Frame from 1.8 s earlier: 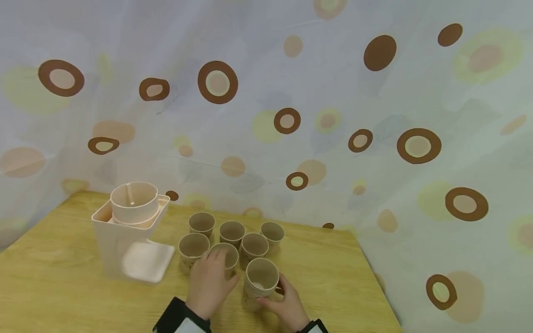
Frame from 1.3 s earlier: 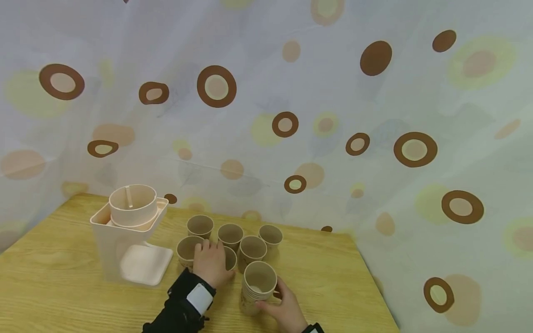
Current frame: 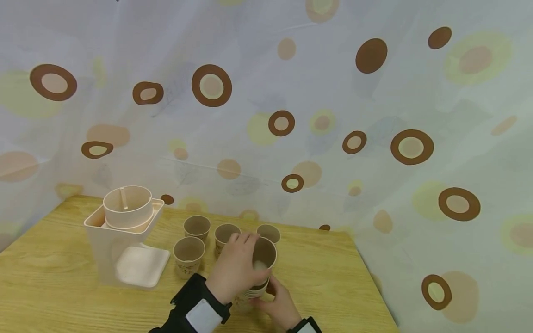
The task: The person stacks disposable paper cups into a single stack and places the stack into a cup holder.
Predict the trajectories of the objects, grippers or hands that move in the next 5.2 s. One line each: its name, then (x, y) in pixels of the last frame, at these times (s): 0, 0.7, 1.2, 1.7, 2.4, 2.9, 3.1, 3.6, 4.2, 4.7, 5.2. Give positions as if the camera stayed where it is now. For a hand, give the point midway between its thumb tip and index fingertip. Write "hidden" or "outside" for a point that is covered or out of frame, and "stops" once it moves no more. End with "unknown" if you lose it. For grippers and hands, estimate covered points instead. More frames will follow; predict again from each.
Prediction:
stack of brown paper cups: (253, 293) (251, 300) (252, 300) (252, 300) (252, 300) (252, 289) (246, 285) (243, 287) (242, 285) (240, 287) (242, 292)
brown paper cup: (261, 258) (261, 268) (261, 271) (260, 273) (257, 276) (254, 276) hidden hidden hidden hidden hidden
brown paper cup: (189, 256) (189, 256) (189, 256) (189, 256) (189, 256) (189, 256) (189, 256) (189, 255) (194, 252) (223, 249) (243, 260)
left hand: (271, 249) (271, 259) (270, 262) (269, 264) (266, 268) (259, 261) (229, 248) (200, 245) (202, 238) (231, 231) (253, 242)

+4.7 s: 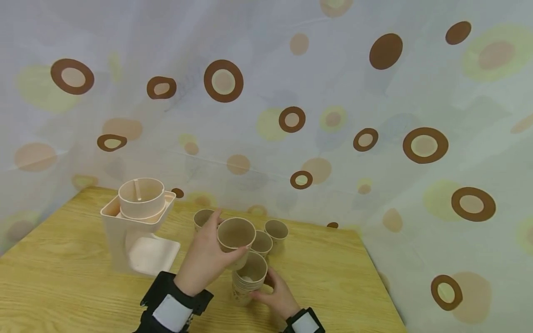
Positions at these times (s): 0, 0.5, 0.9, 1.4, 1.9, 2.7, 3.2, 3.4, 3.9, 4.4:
stack of brown paper cups: (248, 280) (250, 286) (249, 288) (248, 290) (248, 291) (246, 292) (247, 291) (247, 289) (248, 278) (249, 278)
brown paper cup: (236, 241) (255, 253) (257, 256) (258, 259) (255, 263) (253, 266) (252, 268) (251, 269) hidden hidden
left hand: (241, 226) (262, 237) (263, 242) (264, 244) (262, 247) (259, 251) (258, 253) (257, 255) (229, 230) (210, 221)

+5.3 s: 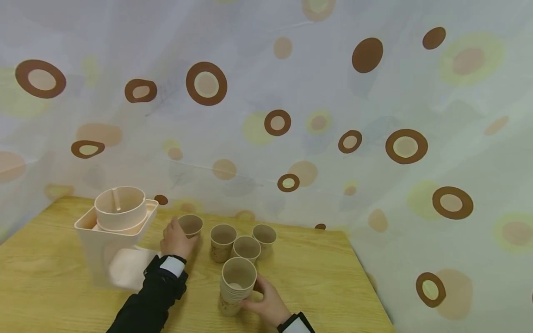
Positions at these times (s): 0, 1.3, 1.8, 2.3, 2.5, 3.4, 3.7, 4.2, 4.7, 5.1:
stack of brown paper cups: (236, 286) (237, 285) (238, 291) (237, 294) (238, 294) (236, 296) (236, 297) (236, 297) (237, 294) (239, 284)
brown paper cup: (190, 230) (221, 234) (243, 254) (245, 261) (245, 262) (244, 267) (243, 268) (242, 271) (241, 274) (240, 275)
left hand: (197, 224) (228, 225) (251, 244) (252, 251) (254, 252) (254, 256) (252, 258) (253, 261) (251, 265) (249, 271)

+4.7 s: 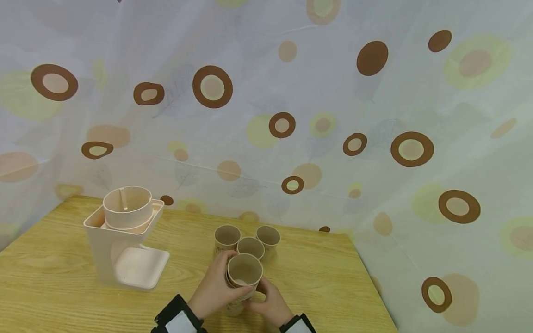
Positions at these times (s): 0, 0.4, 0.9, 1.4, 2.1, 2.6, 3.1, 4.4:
stack of brown paper cups: (241, 294) (242, 285) (242, 285) (241, 285) (234, 280) (233, 280) (233, 280) (237, 279)
brown paper cup: (251, 248) (251, 248) (251, 248) (251, 248) (251, 248) (249, 253) (249, 252) (272, 246)
left hand: (254, 266) (253, 272) (251, 272) (250, 272) (244, 271) (239, 282) stops
right hand: (250, 281) (251, 280) (250, 281) (251, 281) (266, 260) (259, 254) (259, 254) (282, 241)

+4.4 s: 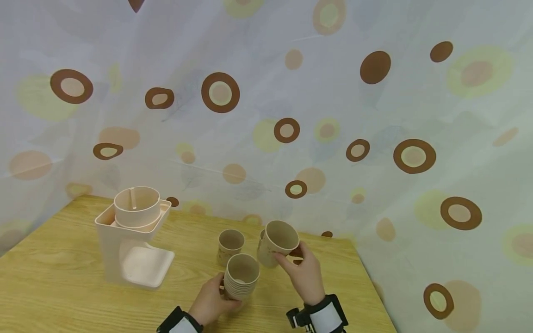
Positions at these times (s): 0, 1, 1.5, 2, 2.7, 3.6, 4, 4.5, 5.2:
brown paper cup: (277, 243) (253, 254) (251, 255) (248, 260) (247, 265) (246, 269) hidden hidden hidden
right hand: (285, 243) (262, 251) (259, 254) (256, 258) (254, 262) (257, 263) (272, 251) (283, 239) (278, 239)

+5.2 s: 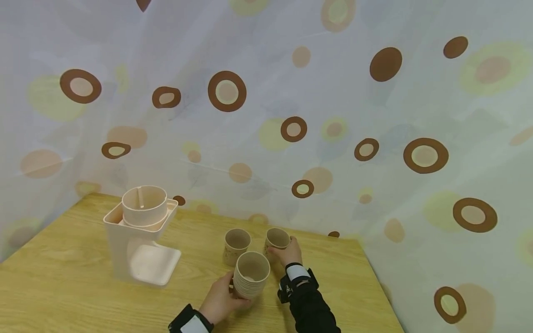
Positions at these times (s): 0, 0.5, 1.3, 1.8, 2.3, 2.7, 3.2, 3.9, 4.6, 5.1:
brown paper cup: (277, 243) (281, 246) (293, 241) (280, 243) (269, 249) (265, 254) (260, 259) (260, 265) (259, 268) hidden
left hand: (256, 283) (256, 283) (257, 283) (260, 282) (261, 282) (260, 282) (260, 282) (260, 282) (260, 283) (245, 269)
right hand: (285, 239) (287, 242) (299, 235) (288, 234) (276, 240) (271, 244) (267, 249) (267, 256) (271, 262) (264, 271)

